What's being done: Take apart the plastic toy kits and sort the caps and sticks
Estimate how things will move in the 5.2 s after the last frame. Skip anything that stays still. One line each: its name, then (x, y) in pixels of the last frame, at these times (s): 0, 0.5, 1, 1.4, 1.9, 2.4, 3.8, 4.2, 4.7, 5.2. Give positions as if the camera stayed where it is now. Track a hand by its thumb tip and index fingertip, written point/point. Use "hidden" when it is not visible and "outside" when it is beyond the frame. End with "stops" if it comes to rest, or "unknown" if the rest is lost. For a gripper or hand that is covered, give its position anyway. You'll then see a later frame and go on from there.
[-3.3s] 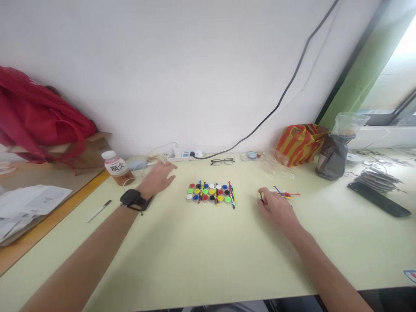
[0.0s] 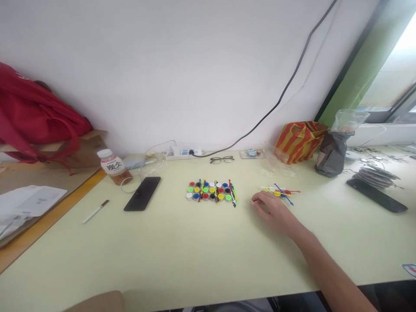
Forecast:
clear plastic bag: (278, 159) (278, 159) (271, 154) (238, 144) (223, 156) (207, 157) (215, 177) (209, 182) (208, 183) (222, 170)
right hand: (257, 205)/(253, 205) (258, 197)/(256, 195) (268, 167)/(269, 166) (251, 146)/(252, 143) (232, 151)/(238, 146) (219, 170)/(222, 177) (229, 169)/(223, 164) (227, 184)/(216, 183) (234, 201)/(208, 183) (233, 149)/(218, 166)

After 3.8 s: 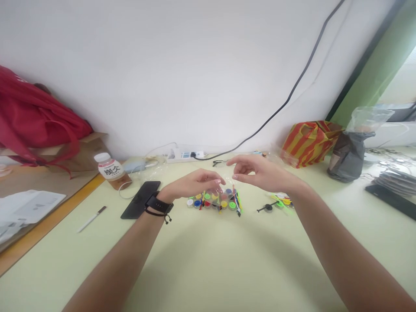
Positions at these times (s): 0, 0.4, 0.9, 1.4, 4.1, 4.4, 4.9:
clear plastic bag: (217, 188) (211, 195) (208, 196) (226, 179) (215, 179) (216, 180) (214, 185)
left hand: (224, 184)/(227, 188) (224, 181)/(235, 178) (221, 181)/(232, 182) (237, 198)/(236, 161) (216, 193)/(220, 163) (216, 194)/(220, 169) (214, 196)/(219, 171)
right hand: (234, 177)/(227, 170) (232, 195)/(219, 193) (240, 216)/(210, 192) (237, 153)/(221, 173) (268, 202)/(266, 193) (269, 215)/(258, 208) (273, 209)/(263, 203)

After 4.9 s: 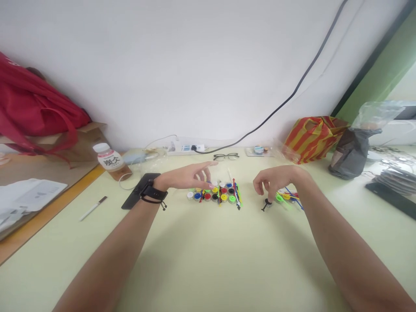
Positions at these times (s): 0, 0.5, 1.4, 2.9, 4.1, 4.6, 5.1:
clear plastic bag: (214, 178) (214, 178) (212, 181) (213, 184) (214, 183) (222, 180) (225, 172)
black cap-and-stick toy: (267, 203) (263, 191) (226, 169) hidden hidden hidden hidden
green cap-and-stick toy: (280, 198) (280, 198) (280, 198) (260, 165) (218, 175) (221, 177) (220, 172)
left hand: (214, 188)/(219, 164) (213, 190)/(219, 165) (224, 187)/(234, 165) (218, 186)/(228, 168) (223, 182)/(234, 168) (222, 163)/(231, 182) (223, 164)/(227, 173)
right hand: (272, 203)/(263, 196) (262, 192)/(256, 188) (230, 162)/(234, 163) (271, 157)/(270, 155) (233, 172)/(235, 175) (259, 143)/(254, 152) (279, 192)/(276, 188)

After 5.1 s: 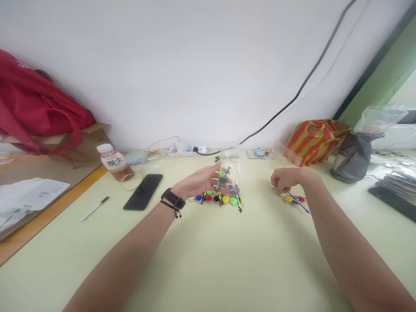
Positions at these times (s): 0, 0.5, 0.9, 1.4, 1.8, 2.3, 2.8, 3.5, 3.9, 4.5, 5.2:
clear plastic bag: (227, 174) (224, 174) (223, 175) (225, 174) (225, 169) (226, 169) (237, 180) (244, 179) (244, 175) (238, 172) (232, 178)
green cap-and-stick toy: (222, 174) (221, 178) (220, 179) (222, 179) (220, 174) (223, 175) (233, 185) (237, 185) (236, 185) (234, 179) (227, 181)
white cap-and-stick toy: (280, 192) (276, 177) (278, 139) (253, 144) (241, 153) (228, 174) (238, 186) (241, 186) (244, 189) (242, 182) (234, 182)
yellow cap-and-stick toy: (289, 198) (282, 184) (276, 150) (253, 154) (241, 162) (230, 183) (244, 197) (254, 193) (254, 192) (251, 184) (239, 185)
red cap-and-stick toy: (301, 198) (301, 198) (301, 198) (301, 198) (301, 198) (301, 198) (301, 198) (301, 198) (301, 198) (300, 199) (292, 172)
left hand: (225, 166)/(229, 176) (230, 187)/(230, 180) (228, 189)/(228, 182) (232, 188)/(230, 180) (229, 184)/(228, 175) (231, 184)/(230, 176) (243, 190)/(244, 181) (245, 197)/(247, 178) (249, 193)/(250, 185) (246, 181)/(246, 175) (245, 191)/(242, 181)
right hand: (281, 195)/(278, 190) (280, 175)/(278, 174) (285, 137)/(286, 137) (261, 143)/(263, 143) (248, 153)/(252, 154) (245, 153)/(251, 156) (245, 158)/(241, 151) (253, 167)/(254, 168) (260, 151)/(256, 147) (293, 197)/(287, 194) (295, 167)/(287, 165)

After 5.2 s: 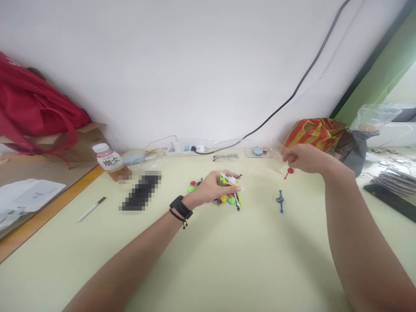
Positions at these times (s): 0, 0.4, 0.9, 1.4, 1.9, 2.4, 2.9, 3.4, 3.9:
clear plastic bag: (230, 177) (228, 177) (231, 180) (234, 182) (229, 177) (230, 217) (224, 205) (219, 200) (217, 205)
green cap-and-stick toy: (224, 179) (222, 179) (226, 183) (228, 185) (221, 180) (222, 219) (220, 213) (215, 211) (214, 214)
white cap-and-stick toy: (232, 180) (230, 181) (233, 185) (236, 188) (229, 180) (231, 223) hidden hidden hidden
red cap-and-stick toy: (290, 171) (276, 134) (251, 161) (243, 188) (238, 177) (240, 220) (235, 209) hidden hidden
blue cap-and-stick toy: (280, 199) (280, 199) (280, 199) (280, 199) (280, 200) (274, 171) (239, 177) (222, 187) (217, 209)
left hand: (243, 190)/(240, 179) (239, 191)/(237, 180) (242, 195)/(241, 187) (243, 197)/(243, 187) (243, 191)/(240, 180) (246, 228)/(242, 214) (236, 217)/(232, 210) (228, 210)/(225, 204) (225, 210)/(223, 203)
right hand: (293, 165)/(285, 164) (291, 128)/(295, 125) (259, 149)/(260, 150) (245, 157)/(251, 161) (282, 201)/(283, 195) (273, 174)/(271, 173) (243, 184)/(238, 178) (230, 180)/(238, 185) (219, 191)/(223, 199)

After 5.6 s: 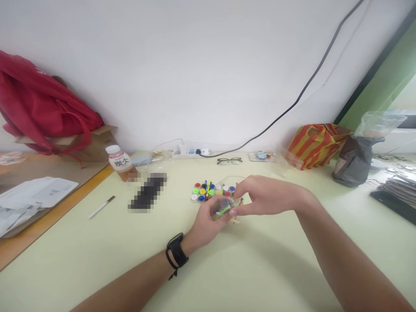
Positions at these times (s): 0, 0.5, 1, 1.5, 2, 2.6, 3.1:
clear plastic bag: (228, 208) (229, 209) (232, 219) (229, 217) (228, 216) (230, 216) (227, 214)
green cap-and-stick toy: (224, 211) (223, 208) (227, 214) (234, 204) stops
white cap-and-stick toy: hidden hidden (234, 230) (227, 225) (225, 223) (230, 226) (225, 224)
yellow cap-and-stick toy: (234, 219) (232, 221) (233, 235) (231, 231) stops
red cap-and-stick toy: hidden (239, 208) (242, 227) (238, 222) (236, 224) (241, 225) (238, 224)
blue cap-and-stick toy: (224, 205) (220, 212) (223, 216) (227, 219) (225, 215) (229, 216) (226, 218)
left hand: (236, 213)/(233, 205) (234, 210)/(236, 203) (240, 217)/(239, 211) (231, 203)/(235, 207) (226, 196)/(233, 197) (225, 195)/(234, 195) (223, 191)/(232, 192)

